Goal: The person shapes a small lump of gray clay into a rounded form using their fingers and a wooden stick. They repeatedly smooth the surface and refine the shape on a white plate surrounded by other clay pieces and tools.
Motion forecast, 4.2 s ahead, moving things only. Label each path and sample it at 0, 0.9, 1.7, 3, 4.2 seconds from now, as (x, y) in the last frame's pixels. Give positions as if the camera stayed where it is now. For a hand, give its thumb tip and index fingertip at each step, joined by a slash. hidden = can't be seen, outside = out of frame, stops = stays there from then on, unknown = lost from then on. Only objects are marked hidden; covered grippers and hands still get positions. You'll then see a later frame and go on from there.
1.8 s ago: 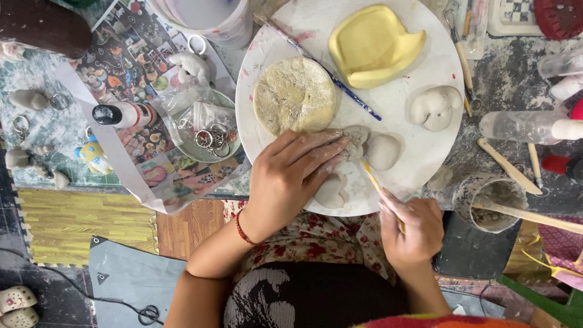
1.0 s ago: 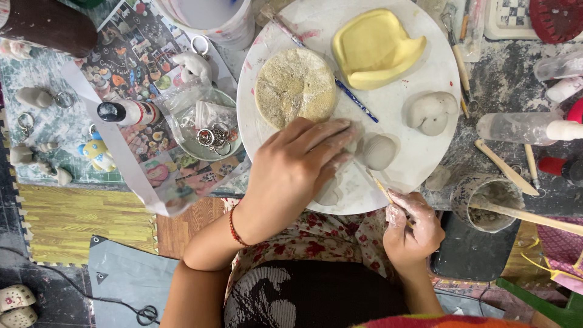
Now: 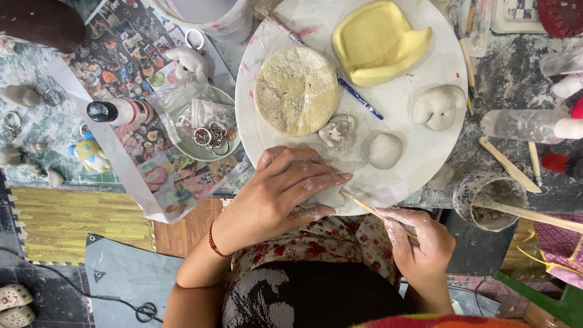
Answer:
wooden sculpting stick with yellow tip: (375, 213) (371, 215) (376, 213) (397, 194) (387, 199)
left hand: (328, 216)/(344, 174) (329, 217)/(345, 178) (334, 216)/(346, 180) (335, 229)/(343, 167) (329, 211)/(314, 175)
right hand: (391, 218)/(392, 210) (380, 227)/(387, 215) (393, 225)/(399, 218) (415, 202)/(414, 190) (392, 200)/(402, 186)

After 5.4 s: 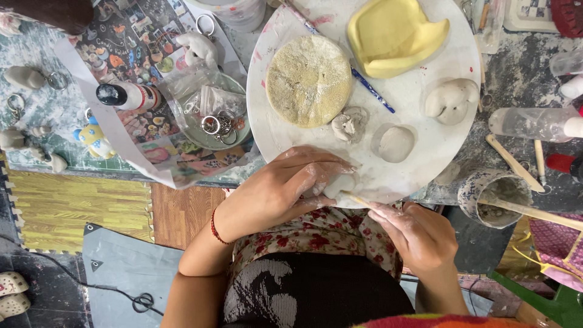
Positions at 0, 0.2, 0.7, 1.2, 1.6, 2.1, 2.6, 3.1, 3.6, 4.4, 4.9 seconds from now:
wooden sculpting stick with yellow tip: (370, 205) (373, 207) (374, 204) (389, 213) (402, 202) (361, 155) (366, 165) (379, 199) (371, 194) (384, 195) (389, 200)
left hand: (327, 205)/(331, 174) (329, 204)/(329, 177) (330, 206)/(337, 172) (346, 218)/(341, 170) (335, 213)/(349, 163) (341, 208)/(323, 165) (340, 208)/(325, 169) (333, 209)/(336, 167) (328, 205)/(332, 168) (331, 205)/(342, 167) (334, 202)/(360, 161)
right hand: (371, 214)/(384, 203) (377, 215)/(393, 207) (374, 213)/(383, 202) (399, 210)/(405, 210) (414, 204)/(422, 200) (371, 175)/(366, 155) (370, 187)/(374, 175) (392, 206)/(396, 198) (388, 202)/(383, 191) (400, 205)/(403, 197) (399, 209)/(407, 202)

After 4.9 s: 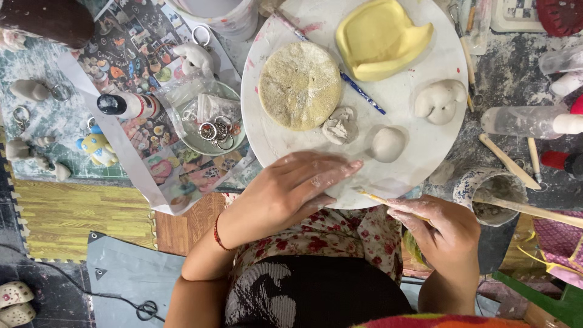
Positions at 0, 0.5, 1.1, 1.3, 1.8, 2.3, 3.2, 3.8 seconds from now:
wooden sculpting stick with yellow tip: (384, 202) (378, 206) (373, 208) (394, 204) (369, 203) (366, 200) (362, 204) (376, 212)
smooth gray clay heart shape: (335, 190) (338, 190) (325, 191) (333, 173) stops
left hand: (329, 206)/(351, 165) (338, 198)/(372, 163) (333, 213)/(339, 197) (331, 198)/(331, 174) (328, 191)/(333, 172) (324, 190)/(335, 175) (329, 187)/(337, 174) (328, 187)/(335, 172)
right hand: (395, 211)/(401, 203) (390, 214)/(400, 207) (395, 208)/(399, 205) (410, 207)/(414, 206) (374, 212)/(386, 208) (371, 209)/(379, 205) (371, 215)/(381, 208) (385, 212)/(387, 207)

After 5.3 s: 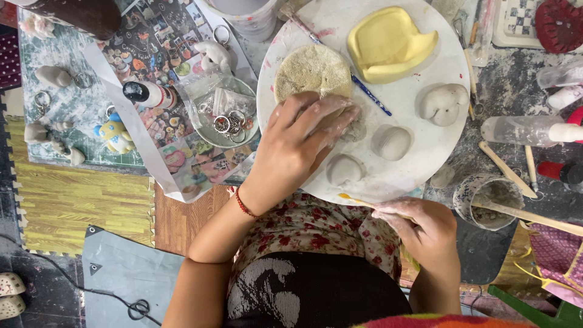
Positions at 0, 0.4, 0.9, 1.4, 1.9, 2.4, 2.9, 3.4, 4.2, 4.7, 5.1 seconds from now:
wooden sculpting stick with yellow tip: (372, 206) (370, 191) (369, 192) (366, 187) (377, 195) (404, 205) (443, 184) (438, 182) (413, 141) (418, 137) (418, 137)
smooth gray clay heart shape: (344, 170) (348, 175) (347, 177) (348, 175) (349, 178) (351, 177) (351, 176) (351, 176) (351, 176) (352, 179) (384, 197)
rough gray clay lump: (352, 126) (351, 124) (351, 124) (351, 124) (351, 124) (351, 124) (351, 124) (357, 126) (351, 136) stops
left hand: (337, 139)/(354, 112) (330, 186)/(353, 169) (321, 182)/(361, 164) (320, 181)/(358, 170) (325, 190)/(362, 167) (341, 205)/(364, 197) (343, 169)/(355, 152) (341, 146)/(354, 128) (339, 155)/(350, 129) (340, 179)/(311, 167) (376, 204)/(391, 163)
right hand: (383, 213)/(387, 206) (385, 196)/(389, 187) (385, 197)/(384, 188) (384, 194)/(381, 183) (395, 198)/(392, 187) (417, 202)/(412, 199) (465, 185)/(456, 189) (458, 186)/(451, 188) (423, 162)/(434, 151) (333, 190)/(366, 166) (367, 223)/(409, 177)

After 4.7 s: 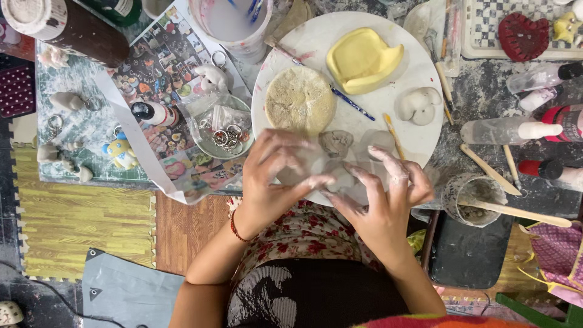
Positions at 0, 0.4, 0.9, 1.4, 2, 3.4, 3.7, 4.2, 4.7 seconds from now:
smooth gray clay heart shape: (340, 178) (368, 192) (390, 201) (406, 191) (393, 176) (393, 179) (391, 175) (386, 185) (390, 197)
clear spray bottle with white nozzle: (506, 131) (506, 131) (506, 131) (500, 127) (496, 222) (492, 247) (523, 183) (482, 150) (482, 150)
left hand: (329, 178)/(302, 168) (363, 200)/(375, 162) (375, 209)/(382, 187) (387, 199)/(393, 180) (382, 175)/(395, 147) (379, 196)/(397, 153) (375, 185)/(392, 149) (366, 174)/(399, 170) (371, 194)/(391, 156)
right hand: (326, 192)/(354, 168) (357, 219)/(389, 173) (382, 212)/(417, 187) (495, 130)/(529, 138) (552, 233)/(579, 189) (471, 234)/(500, 230) (501, 175)/(580, 156) (488, 156)/(575, 145) (400, 231)/(387, 192)

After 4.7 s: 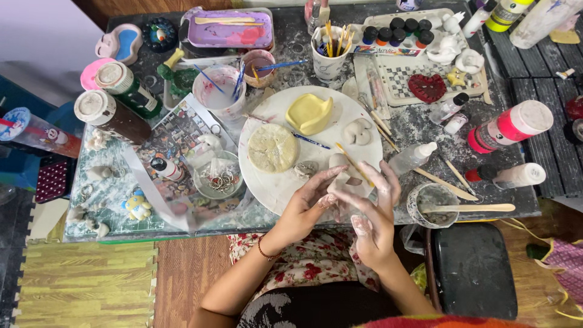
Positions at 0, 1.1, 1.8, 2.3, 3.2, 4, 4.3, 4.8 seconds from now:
smooth gray clay heart shape: (341, 191) (346, 204) (348, 208) (352, 211) (354, 209) (354, 216) (347, 217) (347, 218)
left hand: (334, 200)/(342, 170) (344, 225)/(348, 191) (345, 228)/(351, 192) (348, 230)/(347, 169) (349, 215)/(359, 193) (346, 219)/(354, 188) (342, 213)/(353, 190) (343, 211)/(356, 189)
right hand: (354, 215)/(339, 189) (364, 240)/(347, 206) (365, 236)/(353, 193) (355, 206)/(360, 196) (354, 215)/(360, 198) (364, 205)/(354, 204) (360, 209)/(345, 203) (357, 203)/(353, 210)

